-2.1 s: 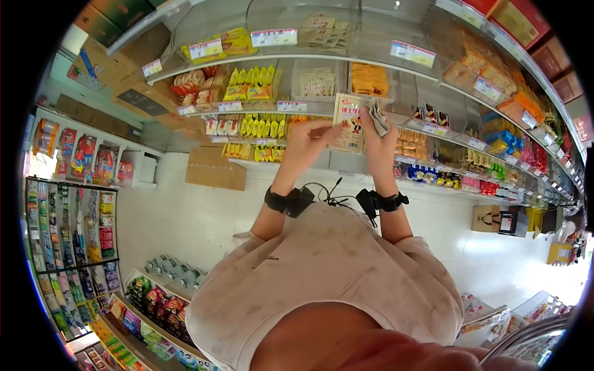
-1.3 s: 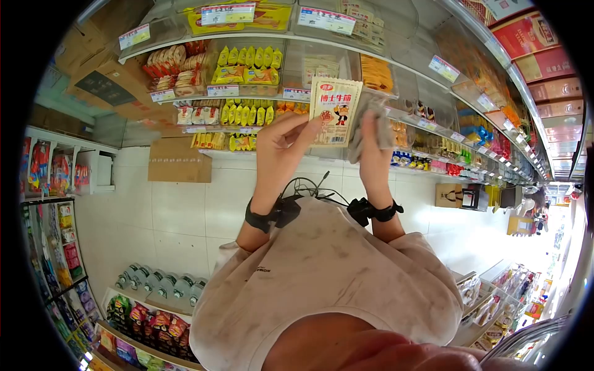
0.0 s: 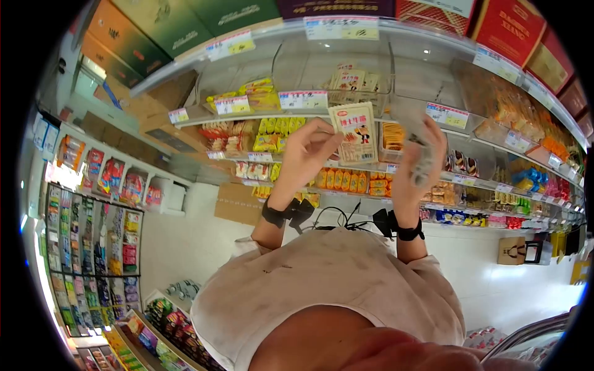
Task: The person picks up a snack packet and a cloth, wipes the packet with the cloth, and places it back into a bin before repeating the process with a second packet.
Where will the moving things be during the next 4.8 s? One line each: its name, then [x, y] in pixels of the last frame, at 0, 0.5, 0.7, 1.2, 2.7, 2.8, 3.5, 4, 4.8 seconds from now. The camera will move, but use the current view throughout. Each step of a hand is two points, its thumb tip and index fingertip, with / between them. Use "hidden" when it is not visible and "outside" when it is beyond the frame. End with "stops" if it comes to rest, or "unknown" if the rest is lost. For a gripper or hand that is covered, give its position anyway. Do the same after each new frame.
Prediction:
grey cloth: [418, 148] [358, 104] [350, 87] [336, 73] [352, 128] [352, 127] [355, 144] [356, 166] [274, 207]
cream snack packet: [354, 133] [336, 83] [325, 83] [333, 81] [347, 77] stops
cream snack packet: hidden hidden hidden hidden [340, 128] [341, 128] [342, 135] [317, 168] [262, 188]
left hand: [338, 137]/[332, 134] [327, 75]/[333, 74] [323, 62]/[327, 62] [281, 150]/[289, 144] [341, 127]/[346, 134] [343, 129]/[347, 137] [351, 132]/[348, 129] [318, 162]/[321, 157] [259, 189]/[263, 168]
right hand: [402, 136]/[418, 118] [365, 118]/[353, 85] [368, 98]/[348, 68] [327, 82]/[343, 82] [344, 124]/[347, 134] [345, 125]/[346, 135] [358, 131]/[352, 131] [373, 149]/[365, 146] [266, 214]/[268, 188]

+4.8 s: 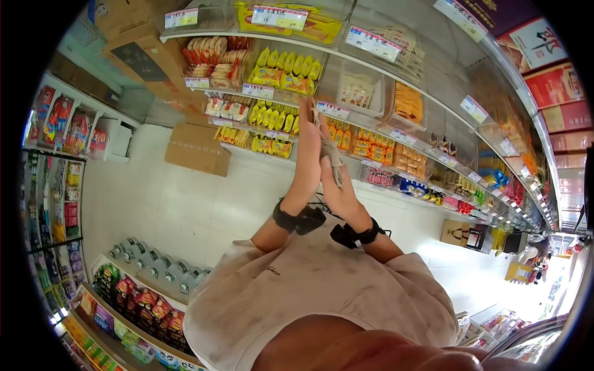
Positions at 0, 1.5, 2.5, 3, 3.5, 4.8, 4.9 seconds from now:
grey cloth: [329, 148] [442, 182] [458, 172] [450, 173] [429, 190] [481, 197] [480, 197]
cream snack packet: [316, 122] [458, 145] [453, 178] [430, 156] [440, 150] [460, 199] [460, 195]
left hand: [324, 123]/[312, 99] [442, 127]/[452, 137] [461, 190]/[457, 167] [435, 163]/[430, 148] [439, 143]/[427, 142] [450, 200]/[445, 200] [452, 192]/[447, 192]
right hand: [319, 156]/[322, 124] [434, 186]/[456, 160] [471, 170]/[474, 147] [445, 170]/[444, 162] [421, 188]/[440, 166] [481, 188]/[475, 186] [480, 189]/[473, 184]

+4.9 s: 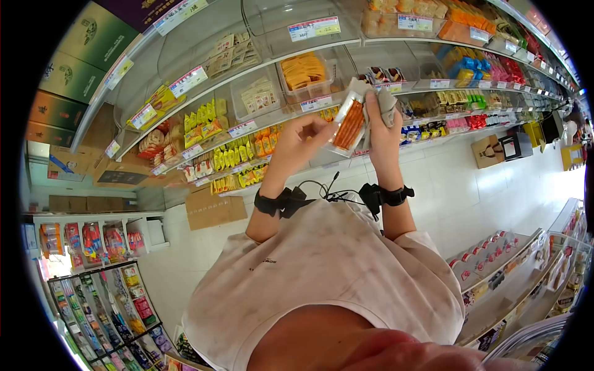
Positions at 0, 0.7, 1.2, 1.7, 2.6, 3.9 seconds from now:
grey cloth: [384, 106] [353, 120] [385, 92] [355, 103] [203, 152] [239, 47]
cream snack packet: [348, 124] [350, 87] [352, 125] [301, 108] [221, 115] [222, 47]
left hand: [331, 129]/[330, 133] [330, 89]/[355, 87] [354, 117]/[352, 118] [288, 112]/[278, 97] [205, 150]/[212, 137] [201, 48]/[201, 39]
right hand: [369, 97]/[363, 99] [353, 127]/[350, 91] [390, 89]/[381, 88] [347, 93]/[345, 90] [209, 155]/[187, 135] [229, 41]/[225, 28]

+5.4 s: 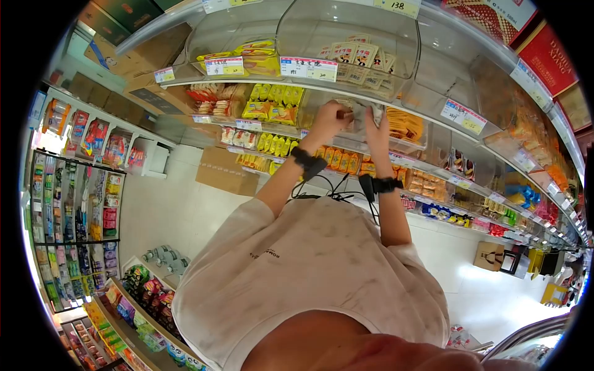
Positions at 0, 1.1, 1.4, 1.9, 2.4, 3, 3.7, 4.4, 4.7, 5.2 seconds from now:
grey cloth: [368, 118] [327, 168] [289, 178] [337, 191] [417, 206] [418, 204] [421, 212] [362, 193] [284, 196] [322, 193]
cream snack packet: [349, 115] [318, 157] [299, 164] [310, 156] [396, 170] [407, 186] [395, 189] [345, 173] [285, 160] [305, 167]
left hand: [352, 119]/[346, 120] [300, 167]/[289, 140] [276, 163]/[301, 157] [286, 150]/[302, 139] [387, 184]/[367, 148] [411, 195]/[421, 173] [393, 198]/[393, 188] [329, 184]/[331, 174] [264, 163]/[287, 163] [282, 172]/[288, 167]
right hand: [367, 109]/[373, 102] [311, 158]/[319, 152] [277, 170]/[281, 145] [339, 181]/[336, 160] [403, 205]/[411, 200] [406, 208]/[422, 179] [417, 202]/[411, 195] [344, 184]/[348, 178] [285, 189]/[272, 167] [311, 175]/[318, 169]

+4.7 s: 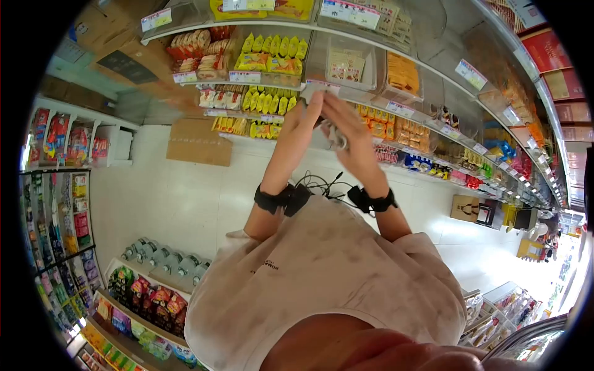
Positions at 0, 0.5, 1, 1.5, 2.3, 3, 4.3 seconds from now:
grey cloth: [332, 133] [365, 130] [393, 85] [428, 85] [401, 40] [405, 1] [400, 5]
cream snack packet: [318, 100] [338, 110] [339, 67] [383, 53] [384, 11] [364, 7] [364, 7]
long yellow snack packets: [274, 7] [274, 7] [274, 7] [274, 7] [274, 7] [274, 7] outside
left hand: [310, 97]/[326, 100] [335, 106]/[334, 102] [367, 67]/[353, 46] [417, 60]/[413, 46] [387, 9]/outside outside outside
right hand: [329, 126]/[323, 100] [354, 112]/[354, 108] [409, 74]/[399, 71] [417, 73]/[418, 74] [392, 42]/[398, 15] outside outside

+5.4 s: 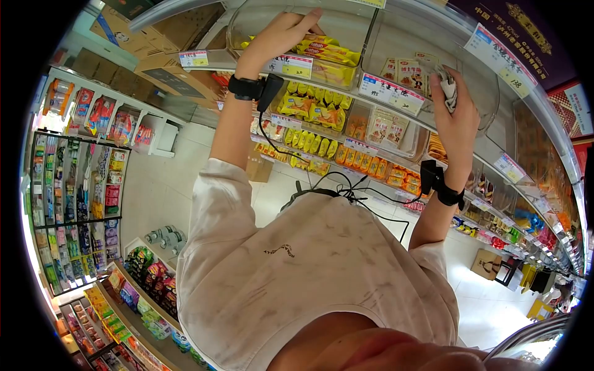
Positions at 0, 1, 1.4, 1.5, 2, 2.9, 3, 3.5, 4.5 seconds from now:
grey cloth: [447, 90] [447, 89] [467, 121] [455, 156] [401, 121] [438, 152] [440, 155] [427, 167] [349, 224]
cream snack packet: hidden hidden hidden hidden hidden [402, 136] [409, 139] [409, 151] [338, 227]
left hand: [321, 11]/[317, 33] outside/[301, 12] [347, 121]/[348, 121] [362, 152]/[364, 149] [391, 133]/[392, 127] [400, 130]/[398, 122] [404, 130]/[401, 123] [399, 143]/[397, 138] [318, 231]/[346, 210]
right hand: [435, 80]/[446, 70] [434, 81]/[446, 70] [456, 108]/[472, 102] [445, 136]/[459, 131] [398, 116]/[400, 119] [436, 143]/[438, 135] [445, 150]/[444, 143] [435, 157]/[421, 154] [338, 236]/[351, 208]

